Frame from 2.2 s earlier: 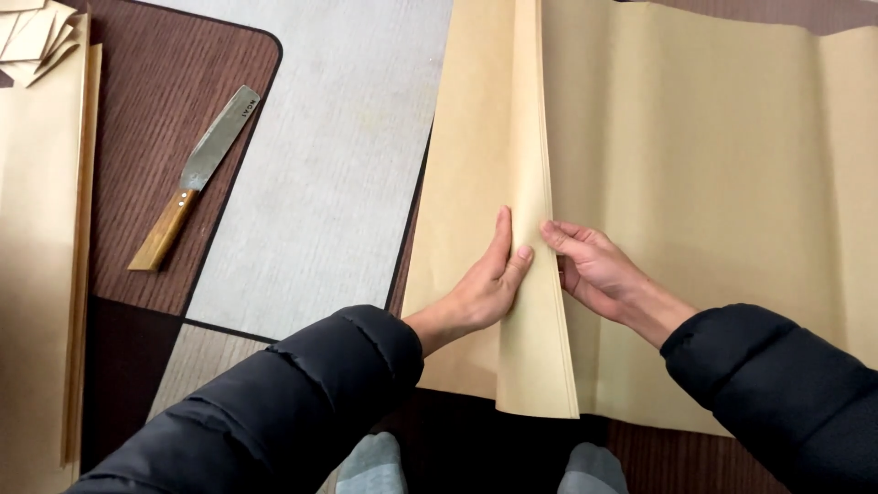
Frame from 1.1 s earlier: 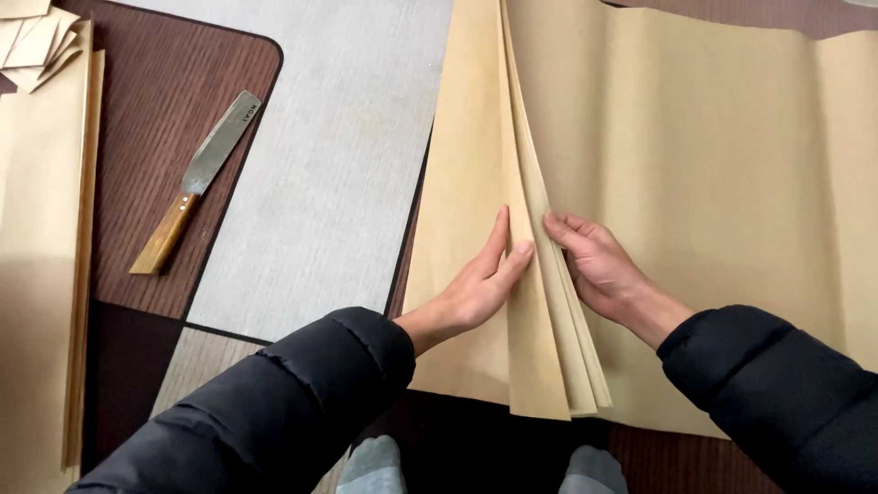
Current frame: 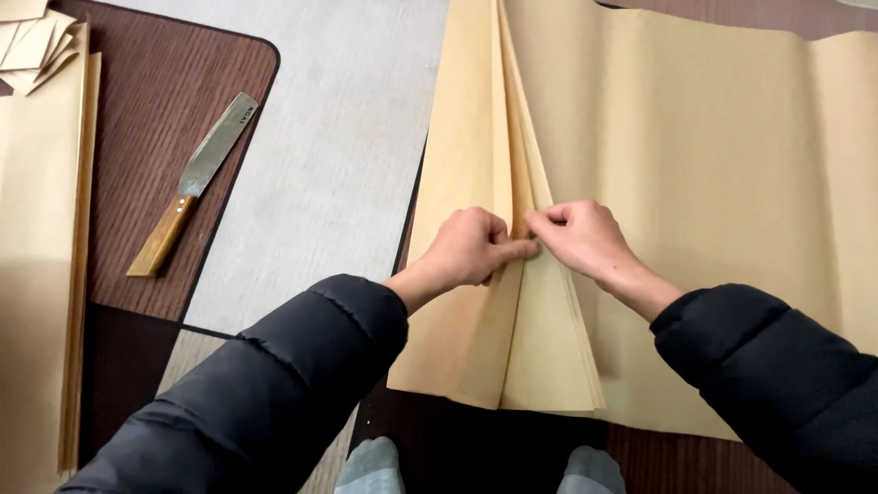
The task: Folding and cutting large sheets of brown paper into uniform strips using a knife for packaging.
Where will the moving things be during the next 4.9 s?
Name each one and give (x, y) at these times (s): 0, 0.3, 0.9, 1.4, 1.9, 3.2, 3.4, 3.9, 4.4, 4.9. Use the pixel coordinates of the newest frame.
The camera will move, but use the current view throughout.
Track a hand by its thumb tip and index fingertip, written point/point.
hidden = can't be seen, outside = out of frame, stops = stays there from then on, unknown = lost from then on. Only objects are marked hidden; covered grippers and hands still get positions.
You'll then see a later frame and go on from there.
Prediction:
left hand: (525, 252)/(498, 265) (471, 252)/(462, 265) (536, 225)/(491, 221) (470, 230)/(453, 174) (537, 267)/(496, 222) (509, 248)/(494, 264) (515, 252)/(497, 264) (440, 241)/(419, 256) (522, 224)/(483, 217) (471, 223)/(453, 218)
right hand: (530, 222)/(536, 240) (552, 237)/(550, 251) (551, 235)/(537, 240) (545, 238)/(549, 198) (538, 229)/(532, 235) (516, 222)/(529, 239) (528, 229)/(530, 242) (542, 231)/(541, 242) (532, 231)/(522, 232) (526, 231)/(525, 233)

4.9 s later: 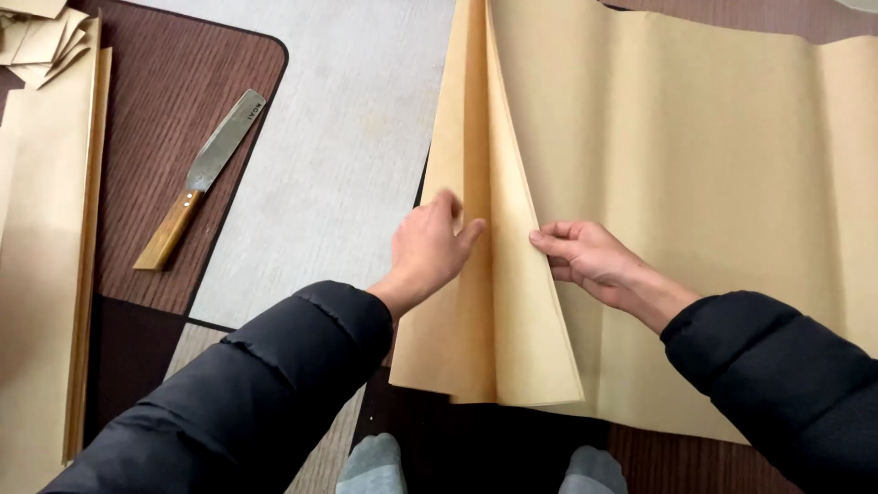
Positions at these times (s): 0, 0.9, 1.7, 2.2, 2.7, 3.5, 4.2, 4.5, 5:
left hand: (475, 228)/(457, 223) (519, 224)/(497, 227) (515, 248)/(506, 253) (487, 235)/(475, 229) (530, 254)/(498, 255) (512, 251)/(499, 264) (475, 244)/(460, 221) (462, 242)/(440, 228) (466, 250)/(470, 260)
right hand: (530, 237)/(529, 239) (536, 229)/(533, 238) (515, 214)/(531, 244) (537, 224)/(549, 249) (521, 225)/(527, 241) (521, 232)/(531, 242) (528, 237)/(526, 242) (526, 239)/(524, 244) (522, 232)/(525, 243)

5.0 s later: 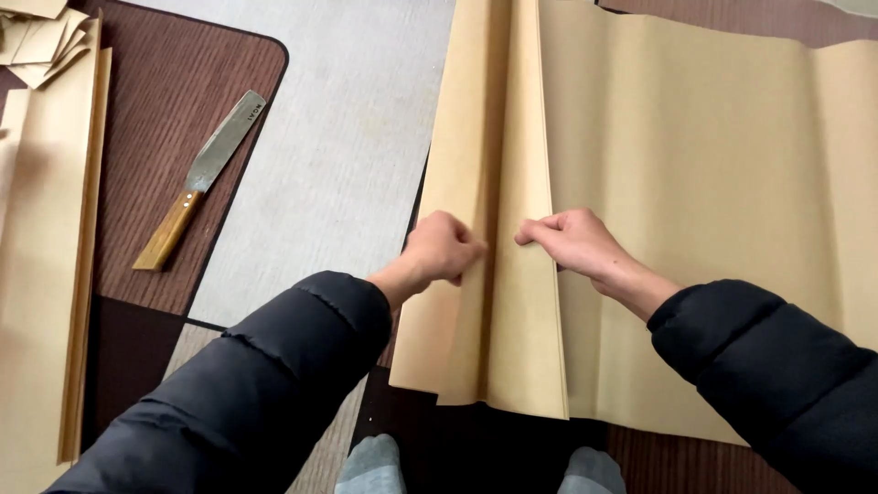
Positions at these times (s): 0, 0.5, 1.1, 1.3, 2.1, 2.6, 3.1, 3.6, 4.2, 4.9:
left hand: (468, 249)/(472, 259) (527, 253)/(509, 265) (493, 228)/(472, 196) (543, 258)/(500, 216) (509, 245)/(486, 223) (532, 262)/(497, 237) (505, 249)/(499, 258) (493, 258)/(479, 266) (507, 255)/(490, 272) (490, 230)/(466, 218)
right hand: (523, 231)/(526, 242) (539, 229)/(542, 248) (542, 230)/(540, 251) (536, 224)/(530, 243) (540, 241)/(515, 220) (525, 233)/(522, 235) (527, 236)/(529, 237) (545, 242)/(546, 201) (544, 239)/(556, 261) (526, 240)/(526, 258)

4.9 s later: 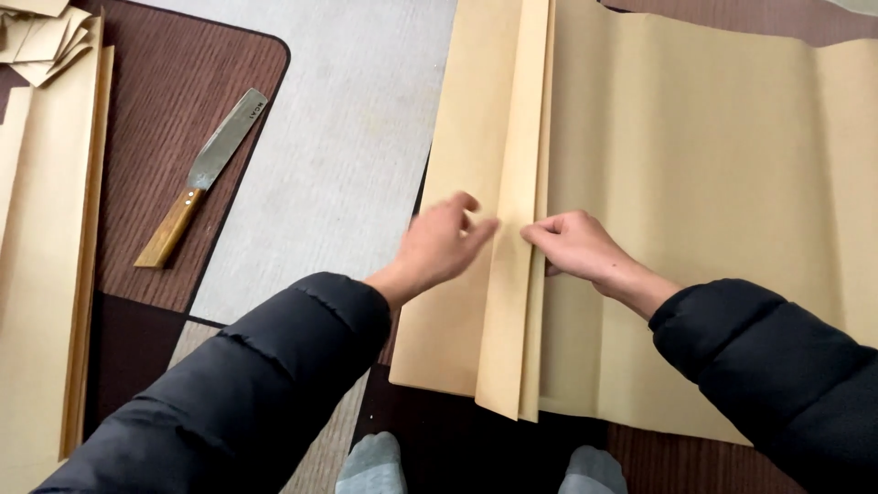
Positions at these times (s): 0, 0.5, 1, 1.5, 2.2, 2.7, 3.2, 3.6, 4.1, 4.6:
left hand: (491, 223)/(468, 211) (465, 237)/(455, 246) (521, 231)/(496, 236) (495, 247)/(498, 256) (501, 246)/(492, 252) (514, 249)/(493, 267) (455, 249)/(446, 249) (529, 279)/(510, 280) (467, 277)/(455, 284) (525, 277)/(506, 289)
right hand: (527, 234)/(527, 252) (534, 236)/(520, 239) (525, 252)/(529, 212) (527, 224)/(527, 217) (508, 215)/(526, 213) (522, 230)/(518, 238) (545, 227)/(535, 236) (529, 224)/(523, 233) (532, 231)/(532, 245) (519, 227)/(521, 237)

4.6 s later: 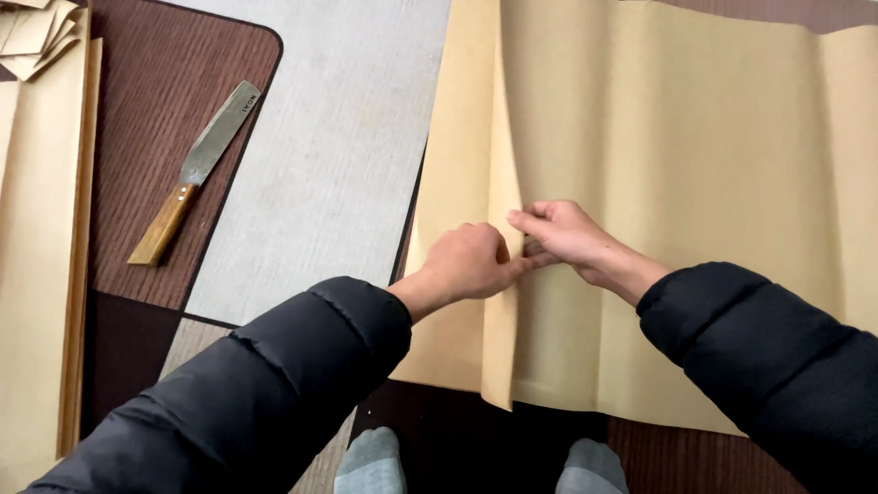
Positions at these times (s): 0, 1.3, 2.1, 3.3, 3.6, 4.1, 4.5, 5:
bunch of large brown paper sheets: (658, 203) (660, 201) (653, 199) (641, 191) (641, 192) (646, 193) (651, 195) (659, 199)
left hand: (518, 263)/(499, 276) (477, 241)/(466, 217) (488, 264)/(480, 279) (506, 271)/(487, 282) (497, 279)/(486, 288) (485, 281)/(471, 293) (433, 275)/(414, 259) (458, 247)/(446, 262)
right hand: (512, 213)/(515, 223) (512, 234)/(506, 234) (498, 233)/(499, 235) (496, 245)/(497, 238) (492, 244)/(494, 238) (490, 249)/(495, 242) (514, 250)/(511, 245) (521, 230)/(509, 242)

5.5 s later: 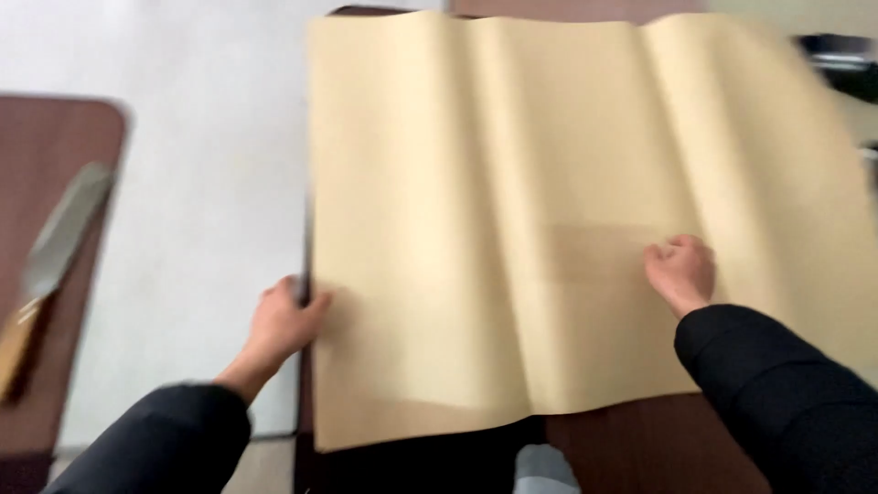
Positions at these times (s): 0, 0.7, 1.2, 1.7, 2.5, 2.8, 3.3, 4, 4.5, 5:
bunch of large brown paper sheets: (583, 203) (552, 200) (597, 219) (505, 191) (505, 191) (505, 191) (533, 199) (520, 207) (458, 213) (414, 223)
knife with wooden handle: (44, 274) (44, 274) (44, 274) (44, 274) (84, 251) (90, 260) (52, 274) stops
left hand: (329, 299)/(297, 289) (345, 283)/(303, 269) (368, 305)/(342, 268) (326, 310)/(307, 283) (100, 321)/(45, 306) (113, 338)/(73, 317) (357, 309)/(341, 313) (322, 304)/(328, 312) (229, 363)/(233, 373) (195, 387)/(189, 377)
right hand: (652, 249)/(672, 245) (823, 349)/(807, 357) (859, 378)/(860, 372) (625, 237)/(652, 196) (428, 254)/(423, 231) (399, 260)/(413, 223) (425, 272)/(440, 239) (408, 284)/(424, 253) (328, 334)/(332, 291) (301, 353)/(305, 311)

